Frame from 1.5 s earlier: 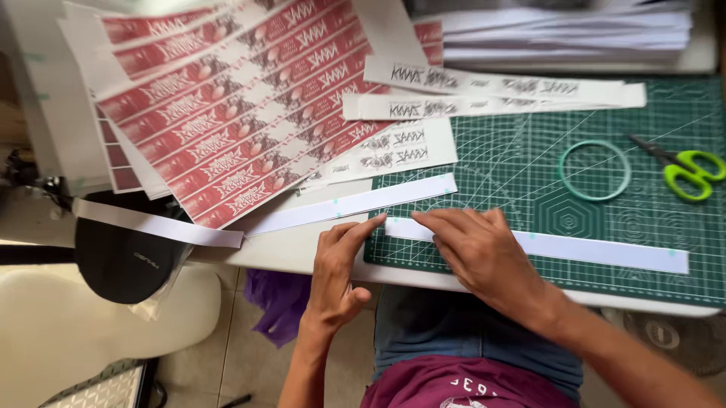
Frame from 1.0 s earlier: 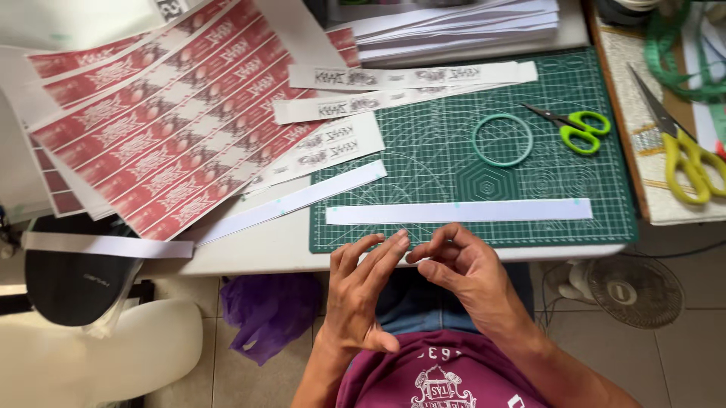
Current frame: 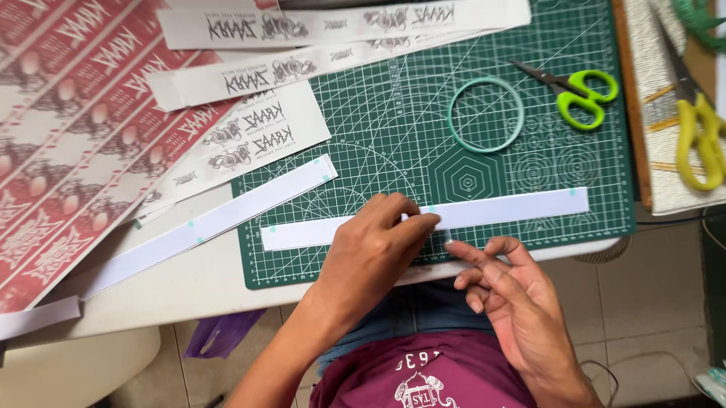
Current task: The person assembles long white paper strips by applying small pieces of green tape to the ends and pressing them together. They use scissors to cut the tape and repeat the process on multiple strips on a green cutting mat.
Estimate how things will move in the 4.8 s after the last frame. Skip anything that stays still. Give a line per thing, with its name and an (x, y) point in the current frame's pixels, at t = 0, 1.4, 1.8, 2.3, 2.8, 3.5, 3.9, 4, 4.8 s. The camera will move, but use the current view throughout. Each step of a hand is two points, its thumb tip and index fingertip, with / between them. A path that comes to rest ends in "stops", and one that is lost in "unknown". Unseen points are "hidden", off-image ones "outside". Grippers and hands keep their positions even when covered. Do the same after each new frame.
left hand: (418, 237)/(433, 218) (436, 225)/(425, 216) (440, 226)/(424, 216) (441, 222)/(425, 209) (428, 218)/(421, 207) (428, 219)/(421, 210) (427, 219)/(420, 210) stops
right hand: (493, 264)/(487, 251) (492, 279)/(488, 265) (492, 281)/(489, 266) (501, 296)/(486, 269) (454, 242)/(453, 227) (448, 247)/(458, 235) (443, 241)/(461, 239) (447, 240)/(465, 239) (438, 234)/(460, 233)

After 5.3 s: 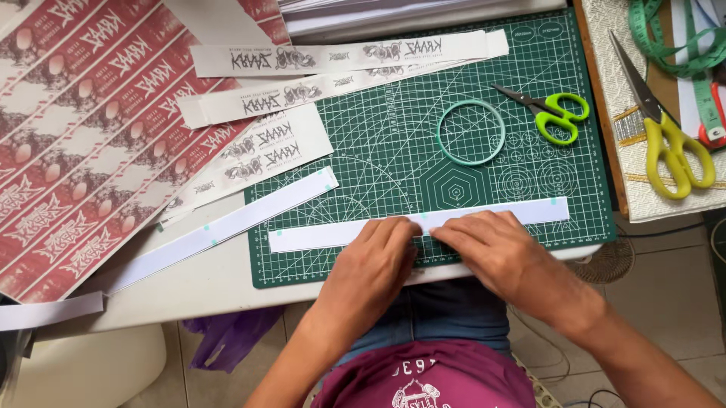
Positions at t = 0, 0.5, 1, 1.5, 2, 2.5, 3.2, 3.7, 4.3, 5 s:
green tape roll: (471, 133) (471, 133) (471, 133) (471, 133) (471, 133) (471, 133) (471, 133) (471, 133) (489, 131) (511, 291)
left hand: (410, 253)/(414, 232) (327, 275)/(307, 264) (325, 274)/(311, 265) (323, 267)/(312, 254) (331, 264)/(321, 254) (339, 258)/(330, 252) (345, 270)/(335, 262) (401, 226)/(397, 199) (493, 167)/(494, 159) (507, 327)/(519, 332)
right hand: (462, 255)/(438, 229) (457, 252)/(437, 227) (560, 257)/(578, 238) (554, 252)/(562, 230) (566, 248)/(575, 226) (571, 245)/(581, 218) (576, 246)/(583, 222) (571, 249)/(580, 224) (563, 240)/(571, 221) (535, 317)/(530, 262)

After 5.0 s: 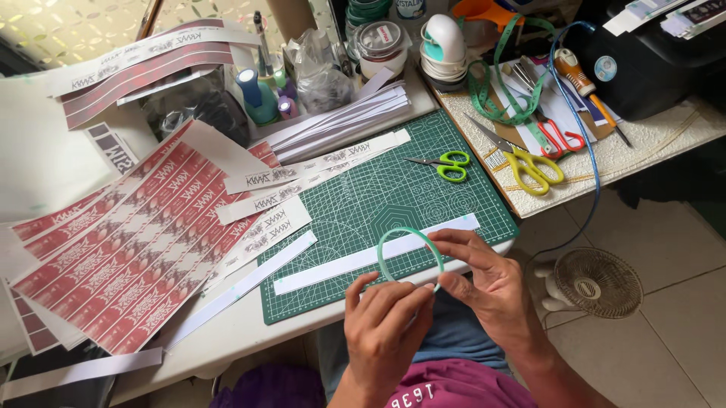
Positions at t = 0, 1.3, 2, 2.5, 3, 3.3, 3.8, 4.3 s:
green tape roll: (410, 261) (431, 339) (430, 365) (430, 385) (396, 368) (372, 360) (380, 362) (385, 363)
small green-handled scissors: (441, 164) (441, 164) (441, 164) (441, 164) (440, 165) (445, 221) (451, 308) (448, 314)
left hand: (429, 297)/(427, 290) (452, 364)/(425, 302) (453, 379)/(435, 313) (451, 399)/(438, 325) (409, 378)/(396, 309) (382, 371)/(369, 300) (395, 375)/(379, 298) (402, 380)/(389, 300)
right hand: (441, 282)/(433, 249) (440, 320)/(447, 313) (440, 317)/(446, 309) (440, 329)/(438, 331) (432, 170)/(419, 148) (441, 222)/(416, 209) (477, 346)/(430, 308) (473, 352)/(425, 317)

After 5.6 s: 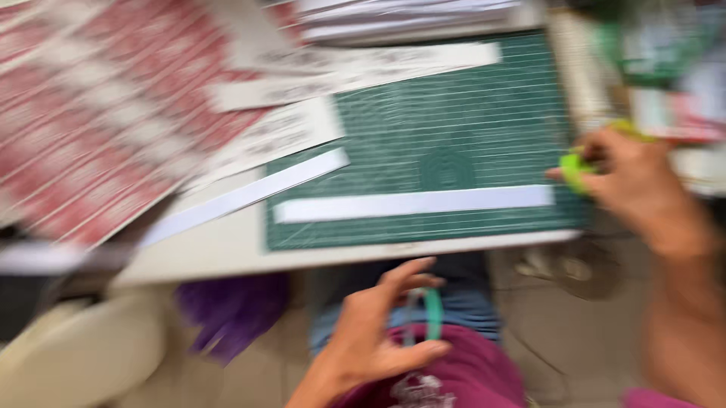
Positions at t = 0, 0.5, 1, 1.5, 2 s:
green tape roll: (423, 321) (405, 306) (410, 296) (416, 264) (466, 143)
small green-handled scissors: (574, 168) (527, 132) (533, 128) stops
left hand: (442, 350)/(424, 255) (423, 334)/(392, 234) (441, 316)/(403, 235) (439, 291)/(451, 234) (478, 173)/(509, 98)
right hand: (555, 171)/(577, 158) (526, 143)/(528, 130) (432, 255)/(445, 239) (481, 274)/(499, 258) (582, 251)/(583, 247)

